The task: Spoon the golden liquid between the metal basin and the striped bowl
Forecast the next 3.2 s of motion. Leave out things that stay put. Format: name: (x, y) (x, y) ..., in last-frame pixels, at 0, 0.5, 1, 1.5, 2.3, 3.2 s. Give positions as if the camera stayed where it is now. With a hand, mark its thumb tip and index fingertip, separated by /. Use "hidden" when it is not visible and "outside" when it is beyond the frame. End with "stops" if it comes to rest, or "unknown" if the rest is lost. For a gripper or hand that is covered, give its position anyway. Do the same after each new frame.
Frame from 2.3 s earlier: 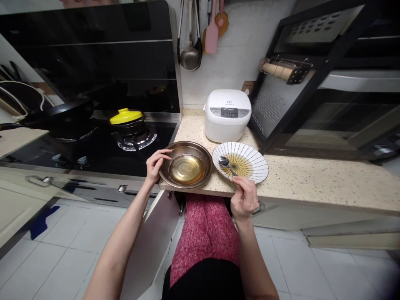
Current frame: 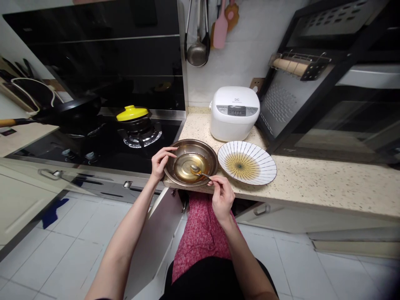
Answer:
metal spoon: (202, 173) (202, 172) (210, 172) (222, 169) (239, 168) (239, 168)
right hand: (217, 181)/(210, 181) (219, 183)/(213, 184) (226, 185)/(222, 185) (243, 186)/(240, 185) (251, 184)/(248, 182) (248, 187)/(239, 181)

